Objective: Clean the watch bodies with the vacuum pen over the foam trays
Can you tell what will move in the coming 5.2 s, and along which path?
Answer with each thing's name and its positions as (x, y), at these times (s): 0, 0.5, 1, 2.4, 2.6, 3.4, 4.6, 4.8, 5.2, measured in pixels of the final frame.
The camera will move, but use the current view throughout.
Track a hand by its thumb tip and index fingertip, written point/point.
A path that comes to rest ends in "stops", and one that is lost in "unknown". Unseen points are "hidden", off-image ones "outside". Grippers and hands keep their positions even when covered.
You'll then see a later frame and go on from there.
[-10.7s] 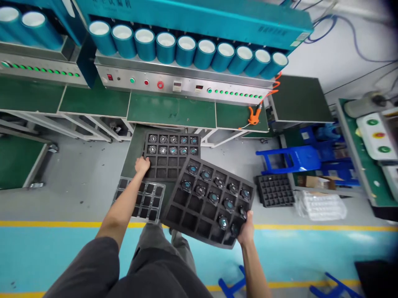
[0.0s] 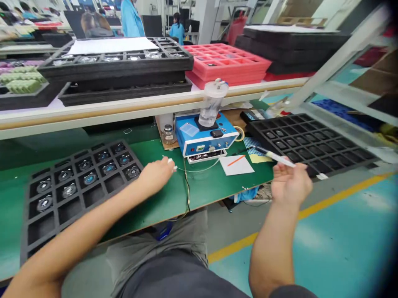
white wiping tissue: (172, 164) (155, 178) (149, 178) stops
white syringe-like pen with black tip: (275, 156) (205, 162) (163, 169) (149, 156) (166, 157) (209, 141) (195, 144) (187, 149) (178, 157)
small clear plastic case: (189, 129) (189, 129) (189, 129) (189, 129) (189, 129) (189, 131) (179, 138) (149, 135) (140, 136)
left hand: (173, 170)/(170, 169) (159, 179)/(156, 178) (159, 157)/(163, 158) (148, 155)/(151, 153) (159, 150)/(160, 141) (185, 124)/(186, 126) (170, 136)/(170, 140) (148, 132)/(148, 135) (145, 129)/(143, 134)
right hand: (303, 166)/(300, 167) (219, 172)/(222, 166) (175, 166)/(177, 159) (149, 160)/(148, 153) (163, 159)/(163, 156) (203, 141)/(202, 141) (181, 143)/(184, 143) (175, 148)/(179, 147) (172, 159)/(175, 158)

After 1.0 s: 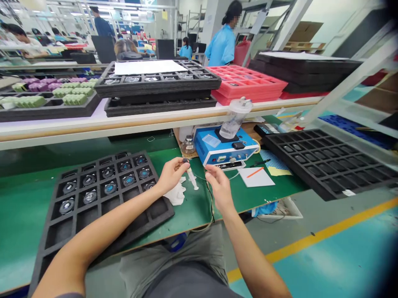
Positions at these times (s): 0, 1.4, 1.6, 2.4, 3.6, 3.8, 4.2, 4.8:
white syringe-like pen with black tip: (191, 175) (176, 162) (194, 163) (235, 150) (221, 152) (214, 157) (206, 165) (179, 166)
small clear plastic case: (211, 141) (211, 141) (211, 141) (210, 140) (204, 146) (172, 143) (166, 143) (173, 142)
left hand: (189, 163)/(190, 164) (176, 161)/(177, 160) (186, 156)/(185, 148) (208, 133)/(208, 135) (195, 144)/(194, 148) (172, 140)/(171, 143) (171, 137)/(169, 141) (174, 150)/(171, 154)
right hand: (204, 173)/(205, 166) (176, 166)/(174, 160) (191, 165)/(189, 163) (229, 150)/(227, 150) (209, 151)/(208, 151) (204, 156)/(204, 154) (202, 166)/(202, 165) (180, 170)/(177, 168)

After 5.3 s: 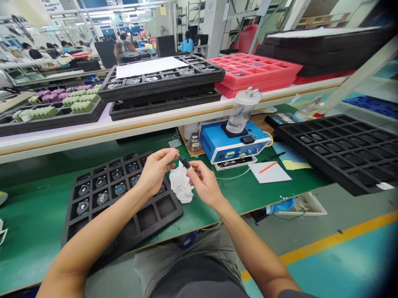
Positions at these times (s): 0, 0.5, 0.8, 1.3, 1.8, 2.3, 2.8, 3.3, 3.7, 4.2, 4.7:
white wiping tissue: (181, 184) (181, 184) (181, 184) (181, 184) (182, 186) (186, 190) (186, 163) (209, 167) (207, 169) (213, 165) (208, 162)
white wiping tissue: hidden hidden hidden hidden hidden (199, 175) (232, 170) (239, 156) (236, 168) (254, 166) (223, 171)
white syringe-like pen with black tip: (187, 166) (189, 168) (194, 161) (223, 175) (187, 178) (218, 171) (257, 169) (254, 156) (248, 170) (265, 172) (233, 169)
left hand: (179, 151)/(178, 153) (185, 154)/(185, 158) (189, 149)/(187, 146) (146, 186)/(141, 173) (186, 206)/(181, 184) (193, 198)/(191, 174) (190, 160)/(187, 166) (207, 162)/(211, 162) (218, 175)/(215, 158) (215, 152)/(215, 156) (201, 149)/(206, 151)
right hand: (188, 170)/(186, 167) (189, 172)/(186, 171) (198, 164)/(194, 164) (216, 178)/(217, 176) (184, 185)/(186, 183) (204, 178)/(207, 176) (242, 173)/(243, 171) (242, 160)/(248, 165) (239, 173)/(243, 177) (254, 173)/(257, 179) (222, 168)/(224, 161)

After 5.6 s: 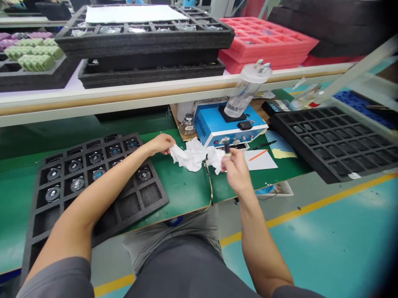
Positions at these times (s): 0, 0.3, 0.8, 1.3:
white syringe-like pen with black tip: (228, 151) (183, 164) (180, 172) (180, 172)
small glass bottle with metal cap: (188, 126) (188, 126) (187, 125) (174, 137)
left hand: (173, 148)/(175, 148) (158, 148)/(165, 143) (159, 145)/(161, 139) (174, 148)/(170, 131)
right hand: (221, 158)/(222, 152) (184, 168)/(184, 163) (185, 128)/(191, 123) (173, 130)/(177, 128)

